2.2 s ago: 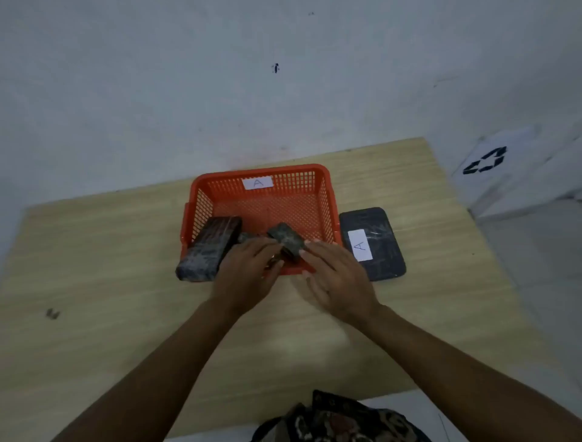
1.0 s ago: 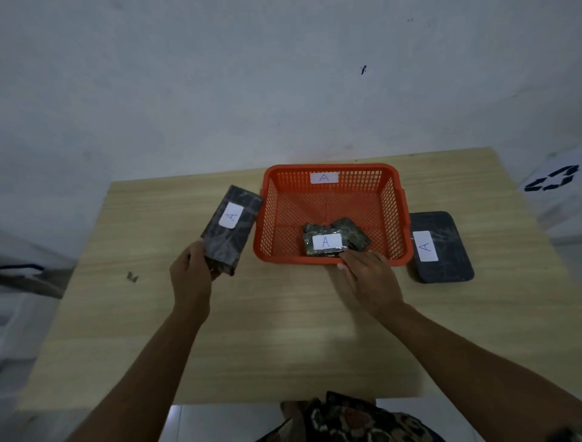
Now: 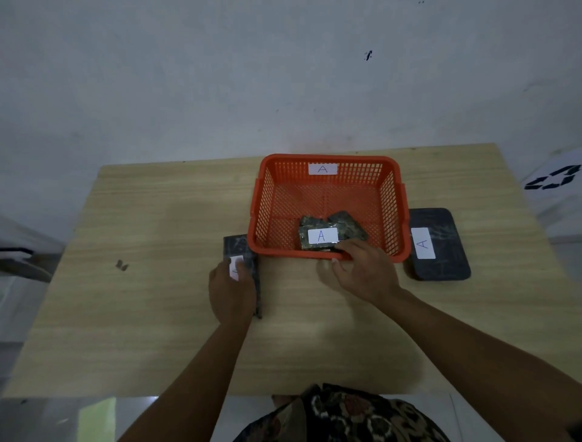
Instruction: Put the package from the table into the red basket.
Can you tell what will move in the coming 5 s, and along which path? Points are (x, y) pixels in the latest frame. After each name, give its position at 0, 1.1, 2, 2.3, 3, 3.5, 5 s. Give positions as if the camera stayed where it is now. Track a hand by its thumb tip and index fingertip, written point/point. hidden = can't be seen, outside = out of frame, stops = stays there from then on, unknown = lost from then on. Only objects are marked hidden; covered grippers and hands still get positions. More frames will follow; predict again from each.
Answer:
long black wrapped package: (244, 272) (245, 285) stops
small green wrapped packet: (321, 236) (302, 226) (290, 188) (289, 183) stops
small black wrapped packet: hidden hidden (317, 226) (317, 226) (295, 194) (286, 204) (283, 195)
small green wrapped packet: (348, 226) (348, 226) (348, 226) (348, 226) (348, 226) (348, 226) (335, 209)
left hand: (238, 260)/(241, 268) (258, 208)/(255, 218) (258, 182)/(267, 198) stops
right hand: (335, 261)/(338, 248) (310, 217)/(311, 211) (294, 202)/(298, 179) (294, 191)/(301, 176) (298, 193)/(296, 185) (293, 202)/(289, 200) (326, 213)/(332, 202)

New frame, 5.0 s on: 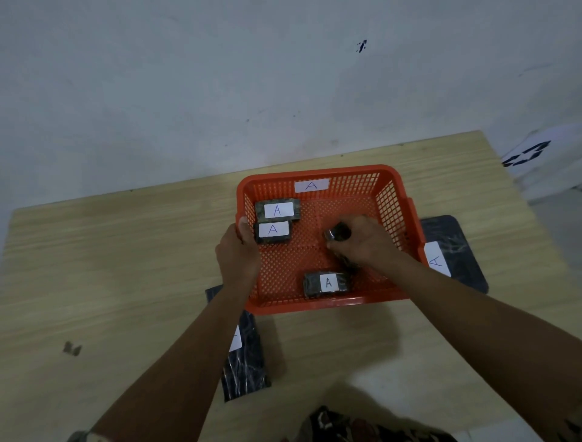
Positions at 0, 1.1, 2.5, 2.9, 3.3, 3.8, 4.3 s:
small green wrapped packet: (340, 241) (313, 235) (283, 255) stops
small dark packet with square label: (326, 283) (326, 283) (326, 283) (326, 283) (324, 285) (293, 283) (282, 282)
left hand: (241, 217)/(252, 235) (241, 217)/(252, 236) (240, 218)/(250, 239) (240, 219)/(249, 241) (240, 218)/(251, 237) (238, 218)/(250, 237) (247, 222)/(234, 213)
right hand: (326, 243)/(330, 226) (312, 229)/(323, 211) (294, 255)/(299, 245) (305, 253)/(313, 238) (320, 287)/(325, 274) (294, 286)/(299, 271) (284, 269)/(294, 266)

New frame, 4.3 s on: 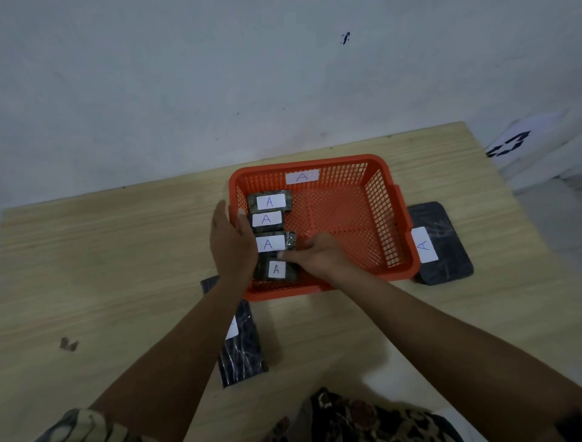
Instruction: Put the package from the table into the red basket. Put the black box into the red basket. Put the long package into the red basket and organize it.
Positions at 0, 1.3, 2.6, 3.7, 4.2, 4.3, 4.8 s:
long black wrapped package: (239, 331) (239, 331) (239, 331) (234, 330) (236, 286) (262, 265) (351, 206)
flat black box with rounded corners: (439, 242) (438, 226) (319, 229) (333, 237) stops
left hand: (240, 211)/(227, 203) (395, 287)/(365, 277) (333, 285)/(311, 283) (257, 323)/(214, 322) (262, 269)/(208, 272) (287, 249)/(234, 248) (342, 189)/(321, 187)
right hand: (278, 256)/(288, 253) (443, 236)/(464, 217) (328, 233)/(340, 218) (328, 290)/(327, 280) (333, 283)/(329, 280) (351, 261)/(347, 258) (408, 200)/(395, 192)

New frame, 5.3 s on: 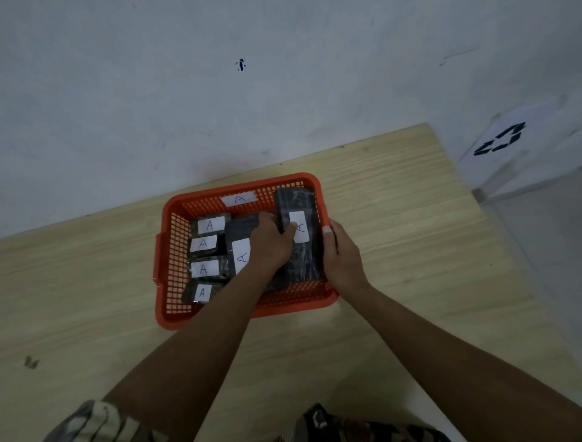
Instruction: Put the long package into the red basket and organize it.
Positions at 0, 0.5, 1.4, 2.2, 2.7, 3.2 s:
long black wrapped package: (299, 235) (302, 243) (302, 241) (302, 242) (302, 242) (302, 249)
left hand: (294, 221)/(279, 221) (290, 225)/(280, 227) (296, 242)/(290, 198) (297, 221)/(292, 199) (291, 226)/(297, 201) (294, 227)/(299, 210)

